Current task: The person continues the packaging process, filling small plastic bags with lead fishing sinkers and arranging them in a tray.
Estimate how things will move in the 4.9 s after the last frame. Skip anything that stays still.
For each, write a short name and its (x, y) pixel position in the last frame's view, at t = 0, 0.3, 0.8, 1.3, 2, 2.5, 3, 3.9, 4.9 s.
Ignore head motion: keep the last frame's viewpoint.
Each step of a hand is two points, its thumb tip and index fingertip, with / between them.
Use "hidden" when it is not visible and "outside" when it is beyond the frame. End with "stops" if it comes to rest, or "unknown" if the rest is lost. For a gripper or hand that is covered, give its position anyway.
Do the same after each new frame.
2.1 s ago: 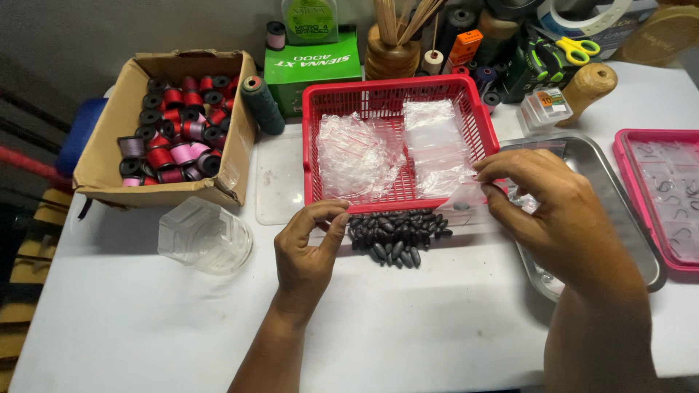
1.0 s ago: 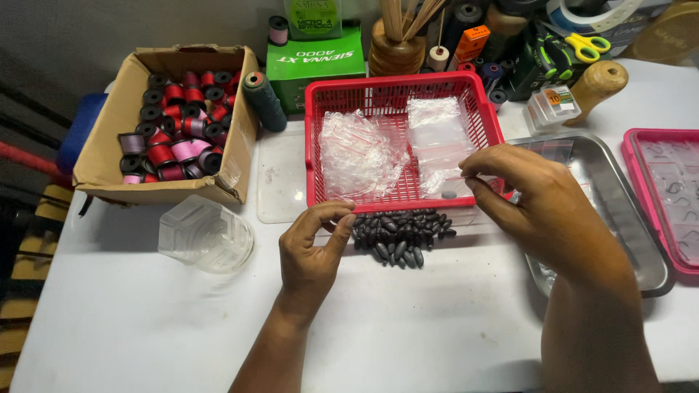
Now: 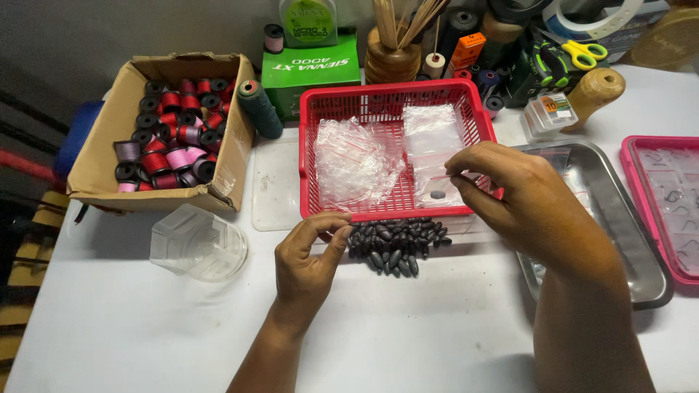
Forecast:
small clear zip bag with one sinker: (437, 184) (439, 186) (440, 185) (439, 185) (435, 185) (438, 189) (440, 187) (436, 180) (422, 196)
left hand: (346, 230)/(347, 225) (347, 230)/(348, 226) (347, 231)/(348, 226) (347, 230)/(348, 228) (349, 230)/(349, 228) (333, 227)/(348, 226) (336, 231)/(350, 219) (345, 232)/(354, 219) (381, 237)/(369, 205)
right hand: (453, 182)/(450, 179) (456, 183)/(451, 178) (458, 182)/(453, 178) (457, 180)/(451, 177) (449, 186)/(448, 185) (455, 180)/(452, 177) (456, 179)/(453, 177) (453, 174)/(450, 174) (430, 197)/(432, 194)

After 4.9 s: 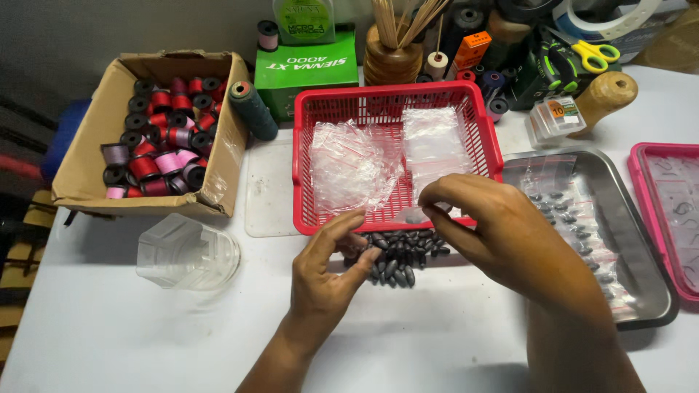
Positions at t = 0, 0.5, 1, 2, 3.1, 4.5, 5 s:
small clear zip bag with one sinker: (417, 214) (415, 248) (412, 246) (414, 244) (425, 251) (470, 229) (454, 222)
left hand: (374, 253)/(362, 219) (426, 262)/(429, 255) (422, 258)/(421, 257) (422, 258)/(424, 250) (420, 263)/(426, 247) (422, 272)/(425, 255) (427, 279)/(427, 263)
right hand: (426, 215)/(428, 212) (430, 246)/(430, 241) (426, 245)/(430, 244) (426, 243)/(433, 241) (415, 262)/(421, 251) (465, 231)/(458, 222) (460, 216)/(459, 215)

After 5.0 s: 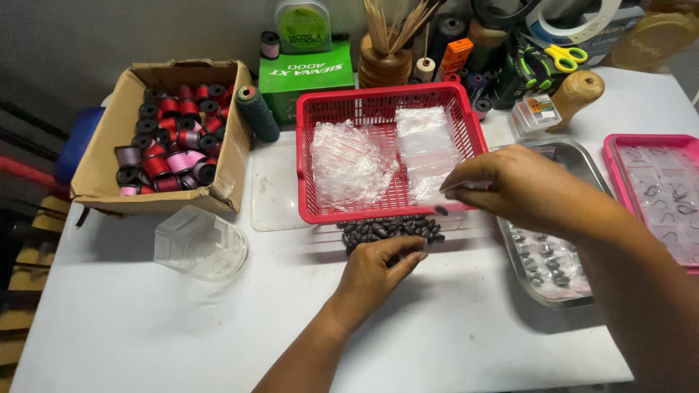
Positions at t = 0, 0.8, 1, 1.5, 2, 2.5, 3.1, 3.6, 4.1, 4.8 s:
small clear zip bag with one sinker: (446, 201) (574, 165) (576, 166) (535, 161) (506, 173) (510, 178) (507, 180) (506, 181) hidden hidden
left hand: (424, 257)/(424, 244) (422, 257)/(423, 244) (421, 254)/(423, 246) (423, 252)/(425, 243) (424, 253)/(426, 244) (424, 253)/(426, 245) (425, 254)/(427, 244) (426, 256)/(428, 246) (427, 260)/(429, 251) (434, 269)/(434, 260)
right hand: (451, 196)/(451, 196) (601, 154)/(579, 163) (611, 159)/(582, 163) (562, 154)/(534, 162) (515, 157)/(502, 159) (517, 184)/(518, 178) (515, 185)/(513, 185) (529, 163)/(535, 174) (491, 173)/(504, 187) (511, 205)/(504, 173)

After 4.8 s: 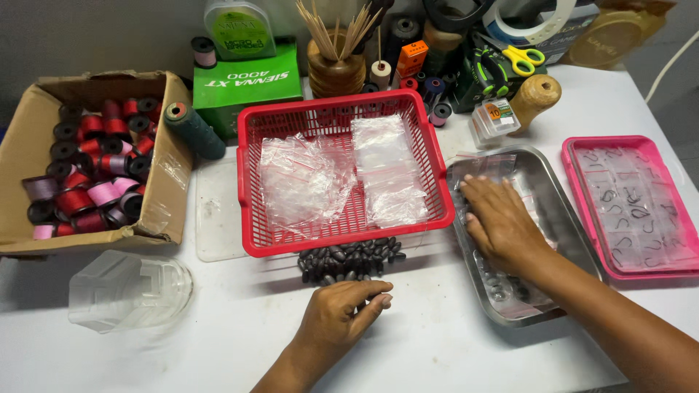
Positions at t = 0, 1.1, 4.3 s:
right hand: (469, 219)/(462, 185) (466, 224)/(456, 187) (511, 255)/(530, 223)

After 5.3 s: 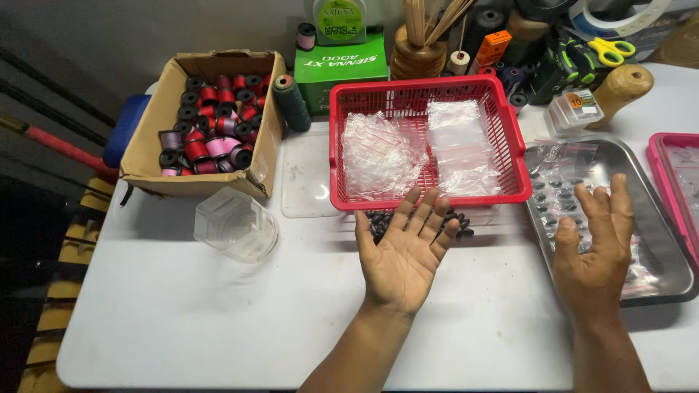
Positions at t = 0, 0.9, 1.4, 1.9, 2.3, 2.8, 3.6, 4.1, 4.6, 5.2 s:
left hand: (360, 211)/(418, 190) (347, 200)/(359, 198) (356, 208)/(361, 211) (349, 208)/(358, 210) (356, 208)/(362, 205) (357, 204)/(363, 201) (355, 206)/(363, 203) (350, 202)/(364, 201) (363, 211)/(374, 209) (426, 250)/(431, 224)
right hand: (570, 222)/(581, 190) (566, 181)/(550, 166) (522, 155)/(513, 177) (478, 167)/(471, 183) (463, 242)/(454, 230) (458, 251)/(458, 244) (455, 239)/(456, 236) (439, 202)/(438, 199) (448, 253)/(448, 240) (445, 256)/(445, 245)

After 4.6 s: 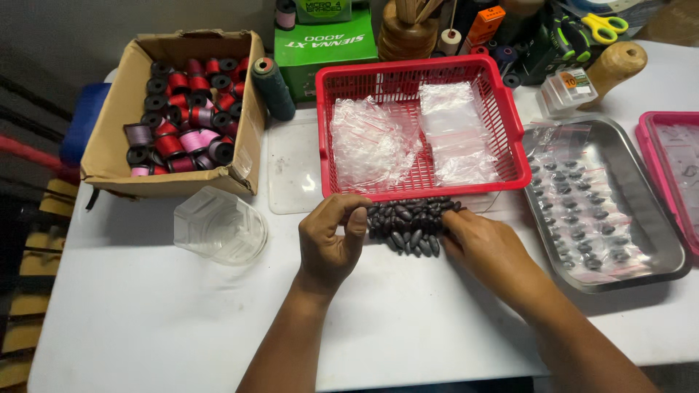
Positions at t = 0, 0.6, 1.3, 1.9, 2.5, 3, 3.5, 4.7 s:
dark oval lead sinker: hidden hidden (431, 236) (424, 224) (443, 173) (432, 185) (423, 177) (454, 199)
left hand: (361, 208)/(372, 205) (429, 245)/(432, 217) (433, 241)/(441, 230) (422, 226)/(428, 212) (448, 173)/(446, 159) (449, 186)/(434, 179) (437, 180)/(427, 171) (462, 203)/(467, 186)
right hand: (446, 243)/(445, 229) (445, 248)/(444, 237) (491, 194)/(515, 175) (529, 173)/(516, 169) (496, 173)/(487, 170) (489, 177)/(481, 175) stops

